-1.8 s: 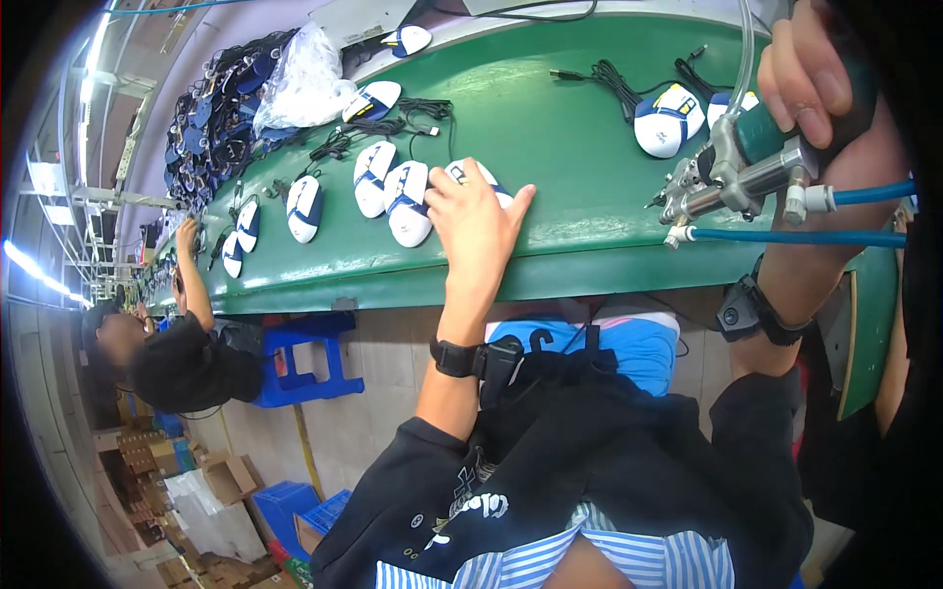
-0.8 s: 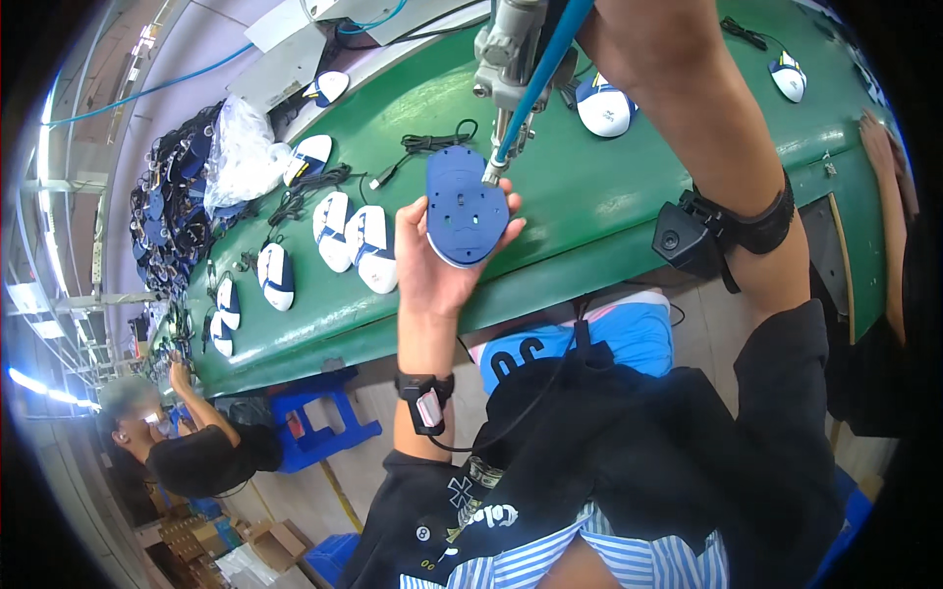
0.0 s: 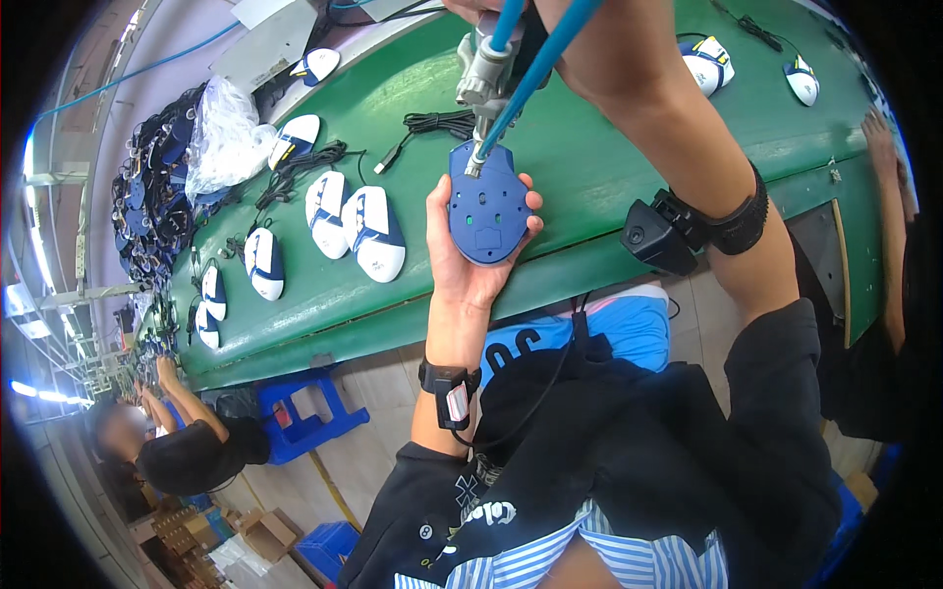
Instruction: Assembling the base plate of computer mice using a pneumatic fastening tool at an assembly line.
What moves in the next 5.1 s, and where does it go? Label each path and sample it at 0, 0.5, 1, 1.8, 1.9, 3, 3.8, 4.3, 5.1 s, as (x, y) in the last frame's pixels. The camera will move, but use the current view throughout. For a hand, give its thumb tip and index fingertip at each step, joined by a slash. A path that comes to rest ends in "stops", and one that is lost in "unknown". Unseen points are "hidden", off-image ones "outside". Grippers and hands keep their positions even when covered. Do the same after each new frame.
pneumatic screwdriver with blue hoses: (494, 66) (509, 9) (468, 77) (428, 156) (429, 156) (540, 251) (521, 498) (631, 585) (773, 476)
white and blue wired mouse: (486, 203) (495, 196) (488, 206) (484, 203) (485, 203) (465, 226) (480, 245) (477, 210) (609, 164)
white and blue wired mouse: (374, 233) (374, 233) (374, 233) (374, 233) (374, 233) (374, 233) (374, 233) (374, 233) (409, 233)
left hand: (442, 176)/(501, 157) (441, 175)/(501, 158) (438, 178)/(500, 162) (423, 185)/(483, 157) (428, 184)/(483, 157) (405, 193)/(473, 170) (417, 202)/(457, 175) (433, 184)/(484, 163) (434, 234)/(388, 184)
right hand: outside outside outside (263, 6)/outside (264, 12)/(280, 4) (236, 9)/outside unknown

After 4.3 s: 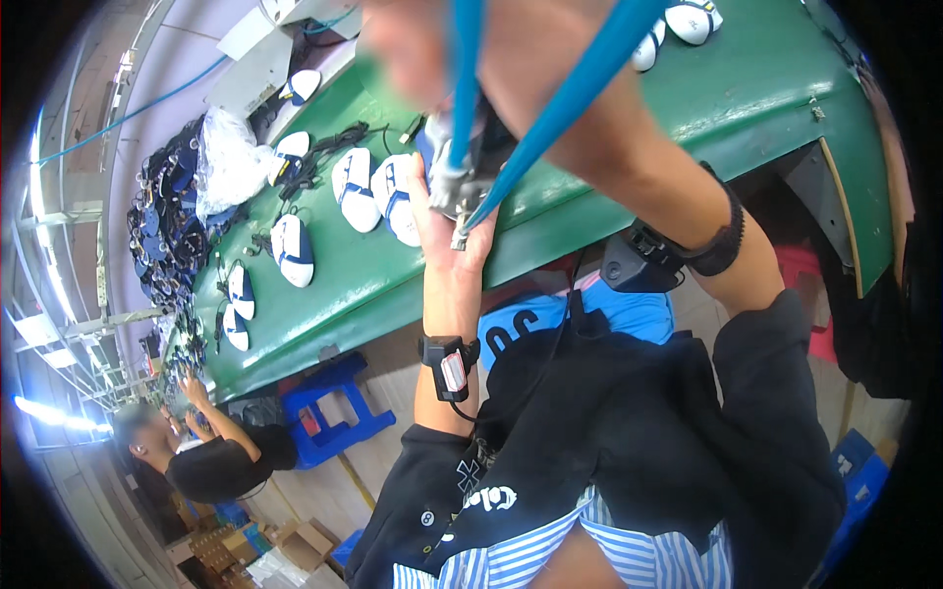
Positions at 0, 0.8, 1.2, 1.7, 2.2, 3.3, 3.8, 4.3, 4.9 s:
pneumatic screwdriver with blue hoses: (469, 155) (564, 116) (351, 107) hidden hidden hidden hidden hidden hidden
white and blue wired mouse: (446, 159) (523, 97) stops
white and blue wired mouse: (396, 199) (402, 190) (447, 207) (435, 212) (437, 209) (416, 230) (395, 250) (378, 262) (370, 273)
left hand: (418, 161)/(456, 138) (425, 203)/(382, 169) (396, 192)/(456, 162) (397, 194)/(459, 165) (399, 192)/(459, 161) (398, 200)/(449, 169) (395, 207)/(439, 176) (385, 206)/(441, 176) (375, 213)/(443, 182)

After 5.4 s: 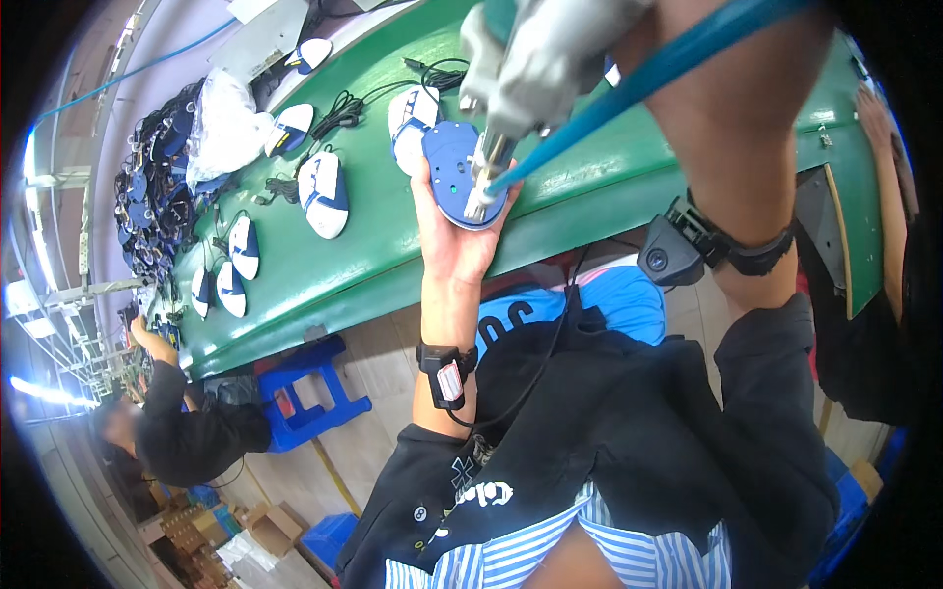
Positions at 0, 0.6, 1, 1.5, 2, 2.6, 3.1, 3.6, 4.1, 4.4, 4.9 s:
pneumatic screwdriver with blue hoses: hidden hidden (717, 95) (866, 232) (672, 121) (353, 44) (338, 87) (354, 64) (281, 127) (295, 127) (227, 147)
white and blue wired mouse: (463, 175) (446, 188) (472, 184) (715, 87) stops
white and blue wired mouse: (413, 127) (413, 127) (413, 127) (431, 99) (416, 175) (442, 198) (444, 205) (460, 204) (444, 217) (440, 217) (435, 214)
left hand: (421, 163)/(467, 140) (409, 169)/(459, 142) (437, 138)/(473, 120) (464, 128)/(408, 79) (373, 165)/(426, 131) (394, 183)/(448, 157) (397, 183)/(455, 161) (399, 189)/(456, 169) (392, 194)/(452, 170) (390, 194)/(450, 169) (377, 190)/(434, 166)

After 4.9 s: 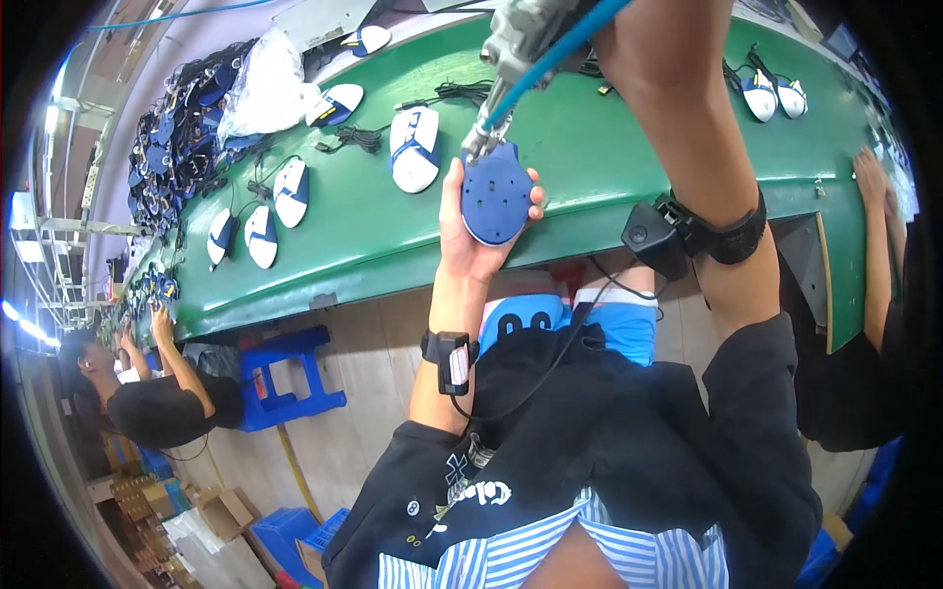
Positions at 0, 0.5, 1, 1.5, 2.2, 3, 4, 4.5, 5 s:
pneumatic screwdriver with blue hoses: (528, 41) (477, 118) (469, 109) (480, 165) (542, 83) (495, 139) (694, 103) (446, 39) (431, 68)
white and blue wired mouse: (495, 193) (494, 195) (484, 192) (466, 186) (472, 186) (460, 196) (558, 118) stops
white and blue wired mouse: (414, 149) (414, 149) (414, 149) (414, 149) (414, 149) (414, 149) (440, 148) (462, 198) (456, 201)
left hand: (448, 161)/(504, 151) (446, 163)/(508, 157) (436, 169)/(497, 154) (428, 169)/(475, 148) (427, 169)/(477, 150) (419, 176)/(469, 158) (464, 158)/(428, 119) (421, 175)/(479, 162) (425, 179)/(480, 165)

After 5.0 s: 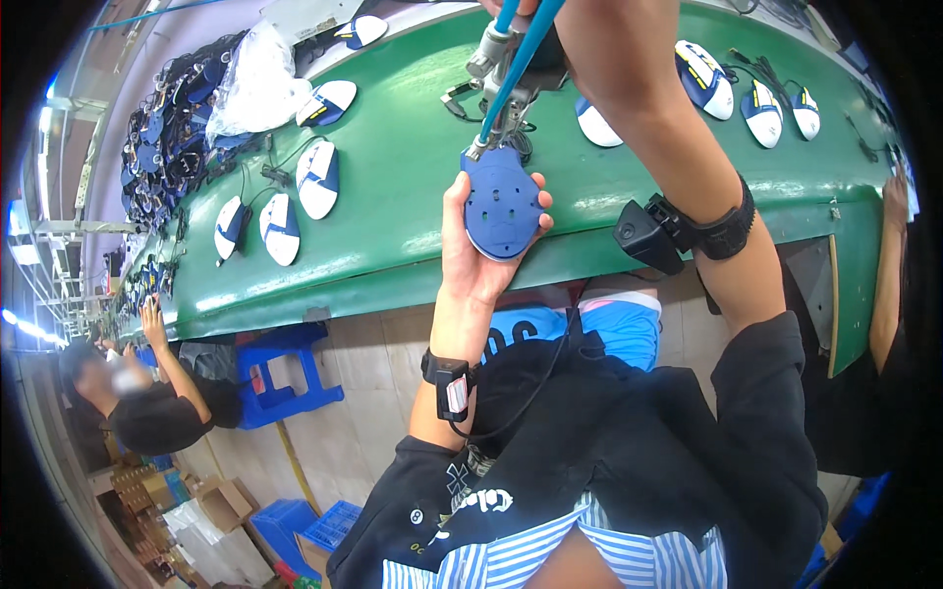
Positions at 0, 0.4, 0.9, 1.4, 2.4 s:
pneumatic screwdriver with blue hoses: (516, 59) (505, 44) (473, 70) (442, 83) (438, 138)
white and blue wired mouse: (500, 202) (491, 202) (491, 205) (480, 205) (460, 205)
left hand: (455, 174)/(512, 160) (444, 178)/(503, 163) (443, 175)/(506, 162) (437, 178)/(491, 159) (413, 180)/(466, 160)

